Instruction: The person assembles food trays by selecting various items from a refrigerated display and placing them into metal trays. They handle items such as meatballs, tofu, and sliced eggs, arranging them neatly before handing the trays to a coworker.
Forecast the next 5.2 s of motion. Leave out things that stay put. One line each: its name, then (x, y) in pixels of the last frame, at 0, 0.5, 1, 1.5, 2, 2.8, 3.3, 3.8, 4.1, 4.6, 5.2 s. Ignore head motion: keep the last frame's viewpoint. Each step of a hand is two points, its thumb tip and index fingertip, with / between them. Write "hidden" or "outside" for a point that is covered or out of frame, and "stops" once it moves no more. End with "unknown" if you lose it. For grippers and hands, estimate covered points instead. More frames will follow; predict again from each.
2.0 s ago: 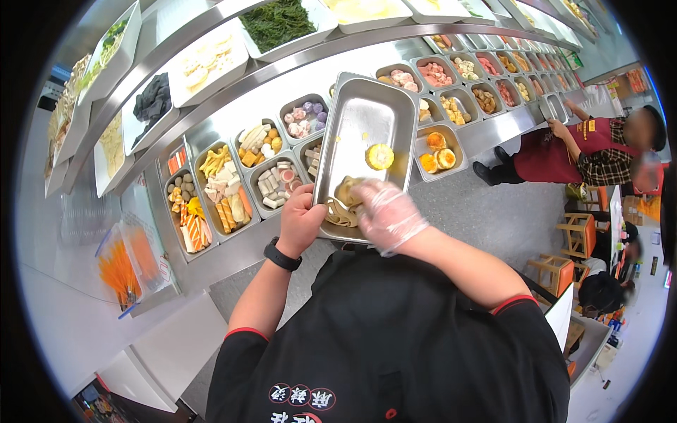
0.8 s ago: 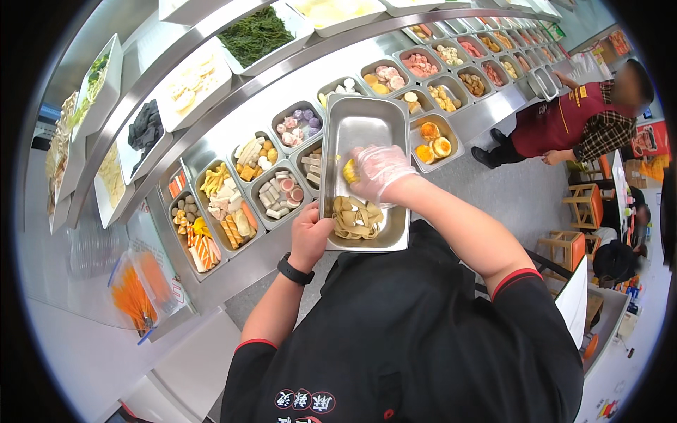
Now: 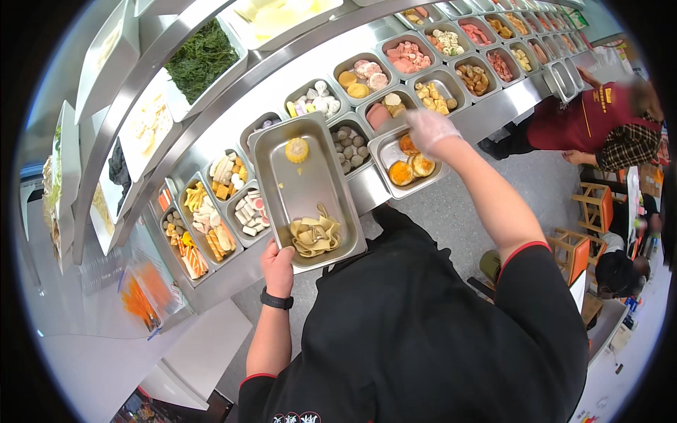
long steel tray: (307, 190) (317, 195) (327, 199) (330, 197) (331, 196) (330, 196) (328, 197) (329, 197) stops
yellow corn slice: (297, 150) (297, 150) (297, 150) (297, 150) (297, 150) (297, 150) (297, 150) (297, 150) (297, 150) (297, 150) (310, 165)
fried egg: (401, 173) (401, 173) (400, 173) (401, 163) (320, 210) stops
pair of fried eggs: (418, 157) (418, 157) (418, 157) (418, 157) (418, 157) (417, 154) (413, 145) (405, 151) (400, 155) (338, 199) (344, 199)
left hand: (290, 249)/(295, 243) (311, 245)/(315, 242) (319, 248)/(322, 246) (321, 244)/(324, 241) (321, 243)/(325, 241) (321, 244)/(324, 243) (320, 244)/(322, 244) (320, 244)/(323, 244) (322, 242)/(325, 243) (323, 241)/(326, 242) (326, 243)/(325, 253)
right hand: (413, 129)/(411, 126) (423, 163)/(422, 161) (415, 172)/(411, 164) (408, 168)/(406, 154) (330, 206)/(320, 193) (425, 158)/(429, 152) (419, 153)/(421, 146) (415, 150)/(412, 147) (403, 156)/(403, 148) (341, 200)/(337, 195) (323, 168)/(313, 153)

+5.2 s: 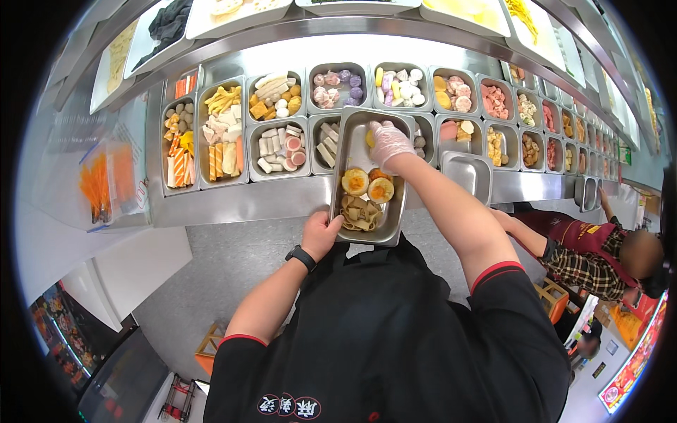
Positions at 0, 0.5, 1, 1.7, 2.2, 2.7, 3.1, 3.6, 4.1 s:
long steel tray: (371, 177) (368, 175) (369, 174) (353, 108) (286, 90) (277, 61) (286, 59) (298, 58) (309, 56)
yellow corn slice: (372, 137) (356, 133) (356, 133) (356, 133) (356, 133) hidden hidden hidden hidden
left hand: (340, 218)/(331, 226) (344, 220)/(334, 230) (346, 224)/(343, 224) (340, 172)/(341, 169) (260, 129)/(259, 131) (277, 72)/(283, 73) (308, 54)/(310, 54) (318, 51)/(322, 52) (288, 70)/(283, 60)
right hand: (378, 146)/(375, 127) (365, 143)/(376, 128) (399, 152)/(408, 139) (448, 188)/(453, 177) (428, 211)/(434, 203) (431, 247)/(440, 240) (418, 277)/(427, 273) (409, 278)/(418, 275) (415, 271)/(425, 267)

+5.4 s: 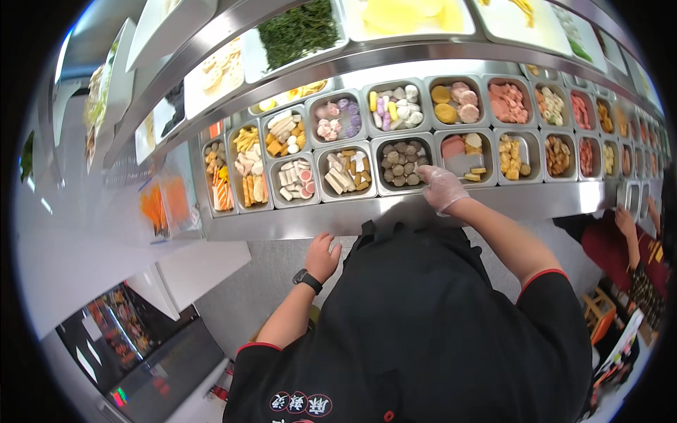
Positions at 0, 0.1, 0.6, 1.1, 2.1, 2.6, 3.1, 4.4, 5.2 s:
thin pale food scrap: hidden hidden hidden (343, 131) (333, 273) hidden hidden hidden hidden
left hand: (340, 246)/(334, 237) (339, 257)/(333, 249) (330, 277)/(325, 273) (317, 261)/(313, 255) (336, 286)/(344, 281) (398, 357)/(405, 356) (487, 361)/(491, 358) (338, 282)/(338, 276) (340, 235)/(340, 229)
right hand: (426, 187)/(422, 175) (404, 180)/(397, 168) (352, 121)/(348, 119) (353, 134)/(360, 136) (360, 257)/(350, 252) (362, 299)/(344, 297) (349, 343)/(337, 343) (398, 171)/(402, 152) (357, 94)/(363, 92)

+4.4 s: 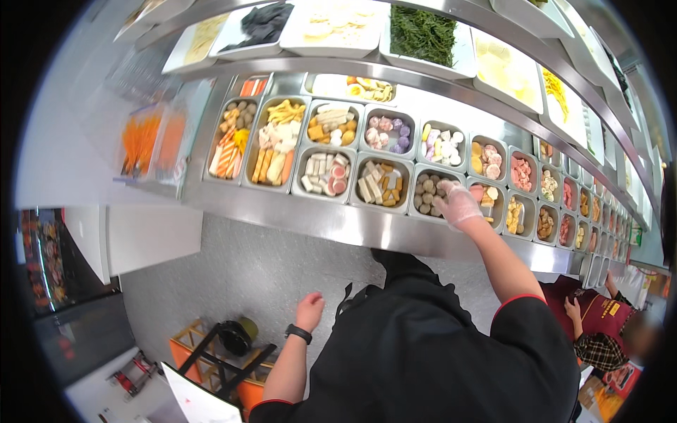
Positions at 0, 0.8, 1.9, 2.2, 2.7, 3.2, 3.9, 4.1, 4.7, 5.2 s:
small square steel tray: hidden hidden hidden hidden hidden hidden hidden hidden (620, 288) (597, 272)
steel tray of pink and purple meatballs: (388, 133) (387, 143) (376, 198) (399, 217) (402, 220) (392, 218) (351, 206) (329, 207) (448, 219) (512, 225)
left hand: (320, 301)/(318, 295) (353, 248)/(352, 243) (346, 203)/(365, 201) (359, 210)/(385, 209) (359, 212)/(394, 215) (342, 210)/(382, 204) (321, 213)/(333, 186) (303, 224)/(325, 192) (445, 214)/(457, 203) (533, 220)/(525, 210)
right hand: (437, 201)/(442, 186) (404, 124)/(407, 125) (386, 196)/(385, 171) (382, 207)/(389, 195) (383, 251)/(379, 230) (356, 220)/(386, 192) (315, 213)/(363, 181) (311, 225)/(357, 181) (529, 266)/(540, 251) (581, 270)/(584, 270)

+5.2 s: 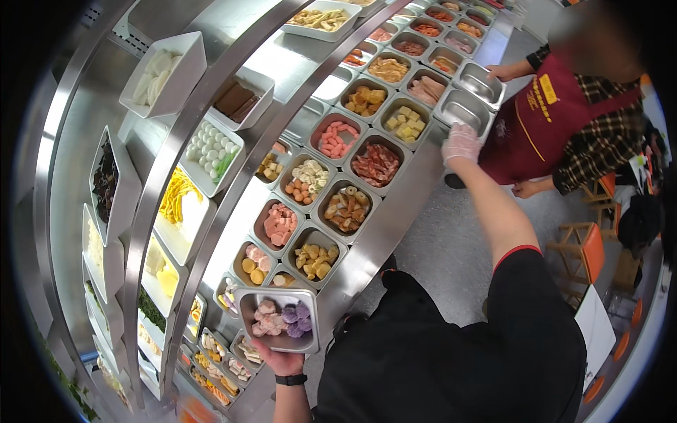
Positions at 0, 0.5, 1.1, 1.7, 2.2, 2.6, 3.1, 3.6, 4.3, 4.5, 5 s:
small square steel tray: (464, 113) (461, 115) (385, 226) (329, 303) (339, 301) stops
steel tray of pink and purple meatballs: (278, 319) (302, 286) (278, 307) (274, 323) (294, 305) (317, 312) (319, 310) (320, 309) (276, 340) (279, 339) (274, 335)
left hand: (250, 340)/(264, 309) (263, 307)/(281, 279) (245, 331)/(260, 302) (249, 339)/(262, 320) (298, 322)/(280, 307) (337, 337)/(300, 315) (337, 335)/(302, 316) (335, 336)/(303, 313) (246, 352)/(265, 331) stops
right hand: (451, 140)/(455, 131) (456, 131)/(457, 129) (388, 261)/(390, 262) (325, 327)/(325, 319) (289, 302)/(285, 288) (320, 300)/(308, 308) (313, 298)/(299, 306) (316, 294)/(304, 303) (261, 367)/(262, 339) (308, 350)/(310, 323) (437, 237)/(443, 226)

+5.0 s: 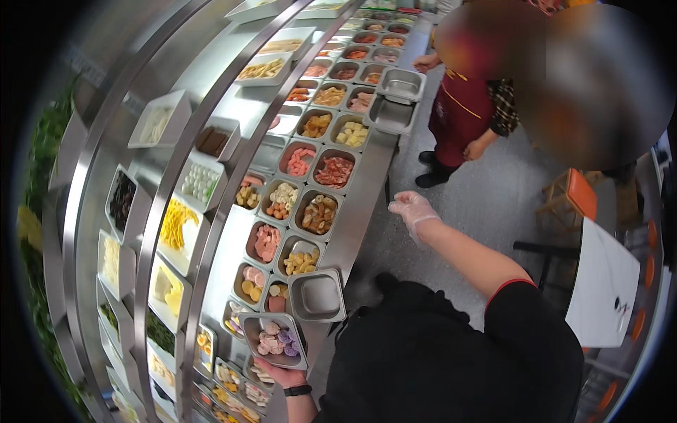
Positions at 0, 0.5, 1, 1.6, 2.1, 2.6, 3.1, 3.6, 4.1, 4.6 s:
steel tray of pink and purple meatballs: (274, 339) (279, 312) (310, 280) (292, 287) (295, 295) (297, 295) (297, 293) (296, 291) (301, 296) (305, 298)
empty square steel tray: (402, 85) (402, 85) (403, 89) (403, 87) (403, 84) (404, 82) (404, 72) (370, 138) (372, 164) (373, 155)
left hand: (252, 357)/(266, 335) (265, 334)/(275, 310) (289, 299)/(301, 276) (273, 309)/(286, 285) (276, 317)/(289, 293) (279, 317)/(291, 293) (277, 314)/(291, 290) (274, 312)/(290, 288) (281, 316)/(293, 294) (288, 321)/(301, 296)
right hand: (390, 208)/(396, 200) (409, 110)/(411, 113) (396, 107)/(394, 105) (393, 99)/(393, 98) (396, 95)/(395, 95) (404, 88)/(400, 88) (410, 86)/(409, 85) (398, 147)/(398, 144) (394, 173)/(396, 170) (391, 91)/(390, 88)

